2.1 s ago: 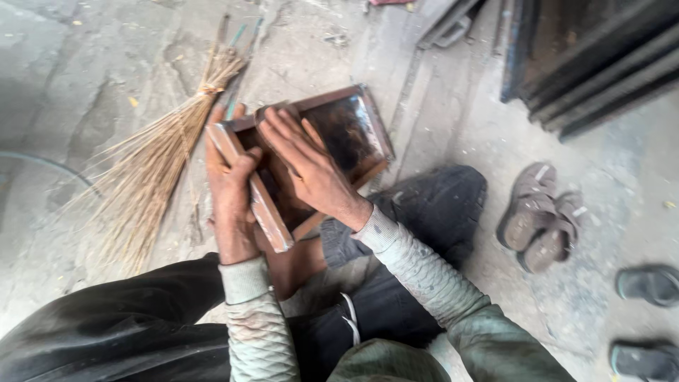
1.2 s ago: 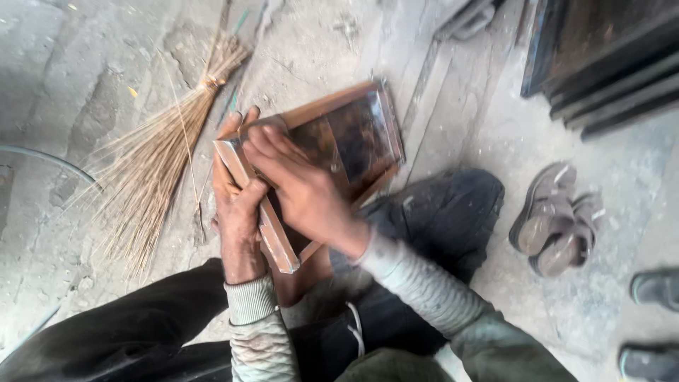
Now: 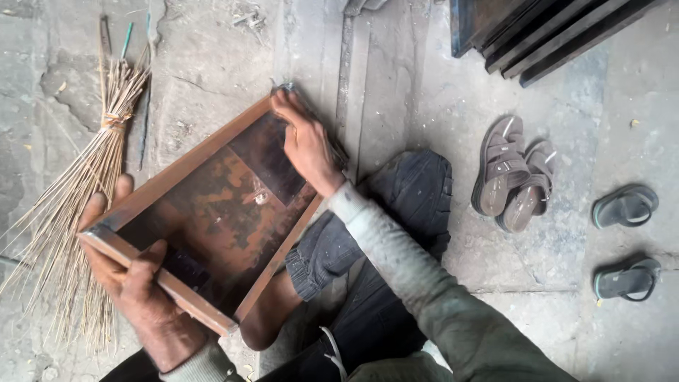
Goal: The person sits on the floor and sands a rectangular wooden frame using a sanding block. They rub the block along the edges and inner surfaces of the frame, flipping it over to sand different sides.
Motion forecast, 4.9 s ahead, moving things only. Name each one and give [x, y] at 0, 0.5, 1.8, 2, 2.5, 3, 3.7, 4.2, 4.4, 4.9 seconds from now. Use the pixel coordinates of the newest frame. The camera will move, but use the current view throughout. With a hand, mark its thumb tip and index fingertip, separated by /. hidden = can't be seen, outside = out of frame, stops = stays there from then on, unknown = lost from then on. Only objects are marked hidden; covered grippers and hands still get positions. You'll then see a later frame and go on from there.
brown rectangular frame with gray-patched back: [217, 207] [225, 211] [219, 220] [228, 204] [203, 202] [216, 187] [195, 197] [184, 200] [178, 186] [200, 209]
sanding block: [284, 99] [280, 119] [340, 146] [351, 185] [333, 161] [324, 78] [133, 155] [125, 188] [107, 187] [132, 192]
left hand: [159, 248]/[101, 205] [164, 249]/[109, 202] [122, 215]/[84, 180] [111, 194]/[91, 157] [106, 263]/[54, 222] [133, 347]/[43, 197] [91, 251]/[77, 161] [88, 257]/[79, 157] [90, 250]/[85, 153] [88, 257]/[94, 154]
right hand: [284, 133]/[269, 102] [280, 145]/[277, 108] [341, 167]/[329, 134] [350, 205]/[342, 171] [337, 152]/[326, 143] [293, 114]/[287, 50] [188, 190]/[122, 164] [178, 196]/[120, 183] [165, 208]/[113, 187] [195, 203]/[129, 184]

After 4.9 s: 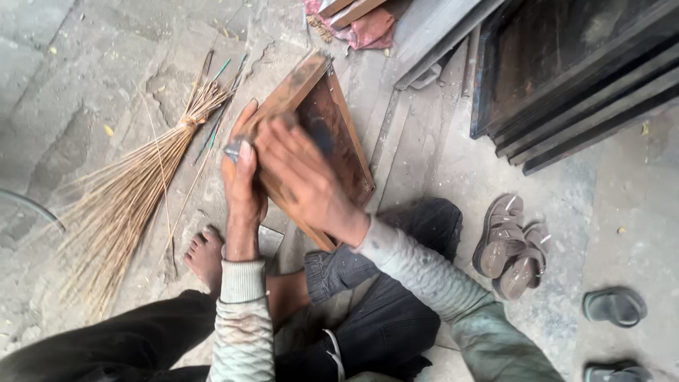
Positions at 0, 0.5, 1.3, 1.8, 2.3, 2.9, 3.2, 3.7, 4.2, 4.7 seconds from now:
brown rectangular frame with gray-patched back: [304, 151] [299, 149] [323, 145] [315, 145] [310, 147] [311, 134] [315, 145] [379, 142] [382, 147] [353, 134]
sanding block: [271, 127] [334, 87] [326, 107] [319, 118] [309, 126] [300, 153] [380, 155] [421, 136] [483, 136] [410, 139]
left hand: [247, 147]/[251, 104] [246, 151]/[241, 106] [281, 151]/[253, 110] [276, 147]/[256, 110] [274, 147]/[259, 107] [267, 135]/[255, 98] [285, 124]/[276, 103] [361, 177]/[353, 134] [371, 178]/[358, 140] [319, 158]/[309, 125]
right hand: [297, 151]/[278, 118] [343, 128]/[340, 93] [316, 129]/[330, 91] [320, 148]/[321, 117] [315, 165]/[302, 131] [326, 193]/[299, 175] [385, 177]/[373, 151] [432, 184]/[408, 146] [477, 157]/[468, 122] [395, 144]/[396, 120]

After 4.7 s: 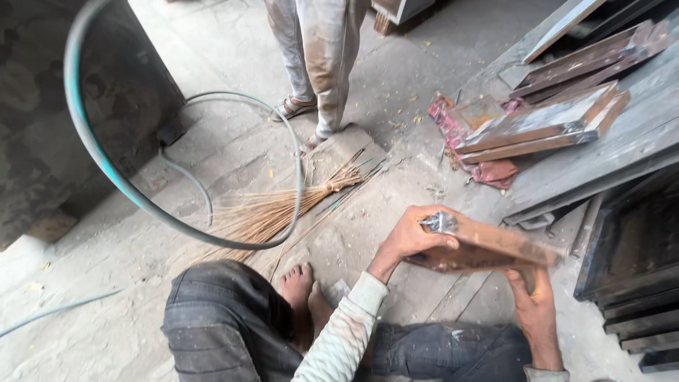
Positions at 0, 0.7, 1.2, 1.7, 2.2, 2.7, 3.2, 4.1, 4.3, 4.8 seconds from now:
brown rectangular frame with gray-patched back: [486, 246] [466, 243] [442, 237] [407, 249] [420, 255] [414, 232] [417, 224] [436, 250] [422, 247] [430, 258]
sanding block: [530, 278] [500, 300] [461, 295] [423, 255] [401, 227] [437, 270] [413, 262] [409, 278] [455, 252] [480, 257]
left hand: [457, 246]/[460, 221] [453, 200]/[439, 175] [454, 211]/[429, 177] [378, 197]/[372, 194] [375, 204]/[375, 196] [381, 174]/[394, 183] [374, 170]/[387, 174] [402, 200]/[399, 198] [406, 208]/[389, 188] [430, 226]/[413, 193]
right hand: [515, 274]/[522, 257] [480, 297]/[503, 283] [447, 299]/[459, 278] [412, 264]/[423, 239] [389, 248]/[401, 219] [426, 281]/[428, 260] [410, 290]/[412, 261] [402, 302]/[410, 268] [441, 254]/[455, 236] [467, 256]/[475, 240]

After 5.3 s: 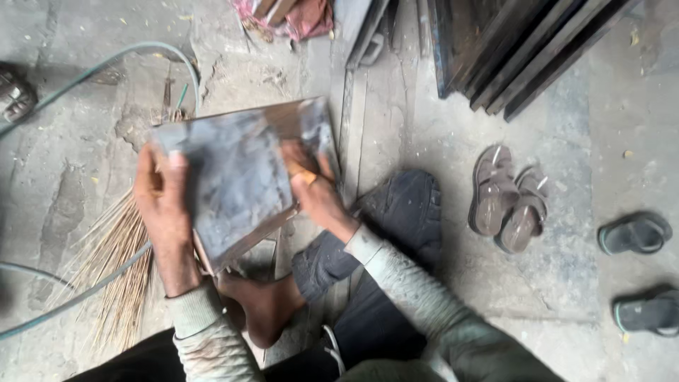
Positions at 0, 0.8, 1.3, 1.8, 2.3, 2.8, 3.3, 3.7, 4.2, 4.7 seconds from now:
brown rectangular frame with gray-patched back: [244, 178] [236, 173] [243, 179] [241, 194] [247, 188] [241, 188] [248, 187] [246, 189] [242, 188] [290, 49]
sanding block: [296, 159] [245, 234] [327, 193] [364, 155] [310, 191] [291, 167] [309, 181] [321, 187] [361, 142] [376, 147]
left hand: [179, 154]/[147, 142] [134, 156]/[158, 144] [134, 162]/[152, 148] [152, 189]/[157, 188] [163, 185]/[155, 194] [160, 186]/[157, 186] [159, 185]/[149, 189] [159, 187]/[147, 188] [159, 186]/[147, 188] [322, 67]/[334, 63]
right hand: [294, 179]/[287, 156] [268, 253]/[268, 245] [314, 217]/[319, 226] [371, 167]/[365, 151] [322, 222]/[284, 220] [300, 195]/[262, 195] [318, 210]/[280, 212] [322, 209]/[286, 202] [378, 143]/[372, 123] [375, 150]/[378, 134]

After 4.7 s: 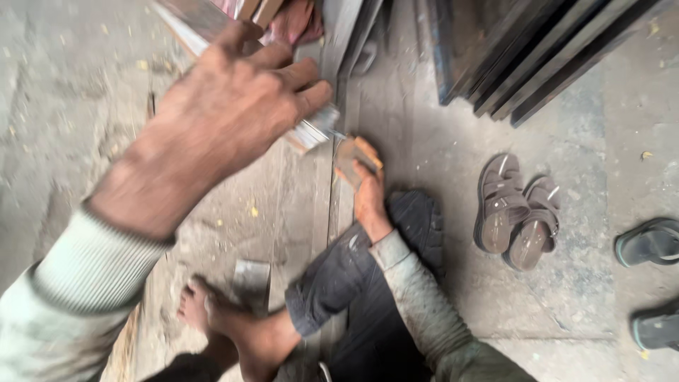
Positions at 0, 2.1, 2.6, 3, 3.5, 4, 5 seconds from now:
brown rectangular frame with gray-patched back: [249, 69] hidden hidden outside stops
sanding block: [356, 159] [311, 166] [311, 172] [383, 156] hidden hidden hidden
right hand: [355, 163]/[358, 145] [310, 168]/[299, 159] [309, 173]/[297, 164] [374, 175]/[375, 161] [325, 168]/[323, 147] [244, 131]/[247, 117] outside

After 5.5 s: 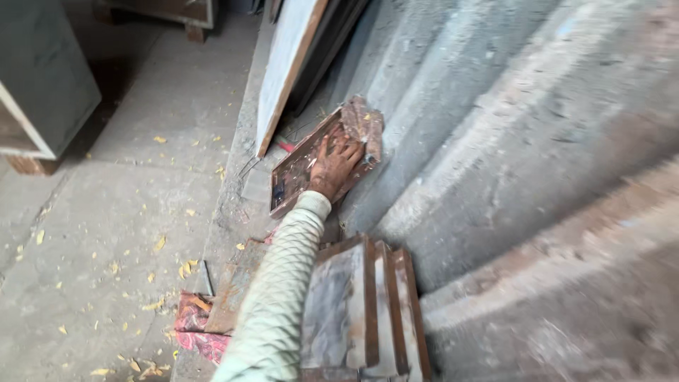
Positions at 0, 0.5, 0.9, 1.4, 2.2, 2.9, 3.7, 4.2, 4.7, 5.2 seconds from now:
dark brown rectangular frame: [313, 161] [284, 151] [179, 175] hidden hidden outside outside hidden hidden outside
left hand: [358, 169]/[363, 145] [279, 143]/[293, 140] [164, 148]/[144, 117] unknown
right hand: outside/[233, 380] outside/[235, 370] outside outside outside outside outside outside outside outside

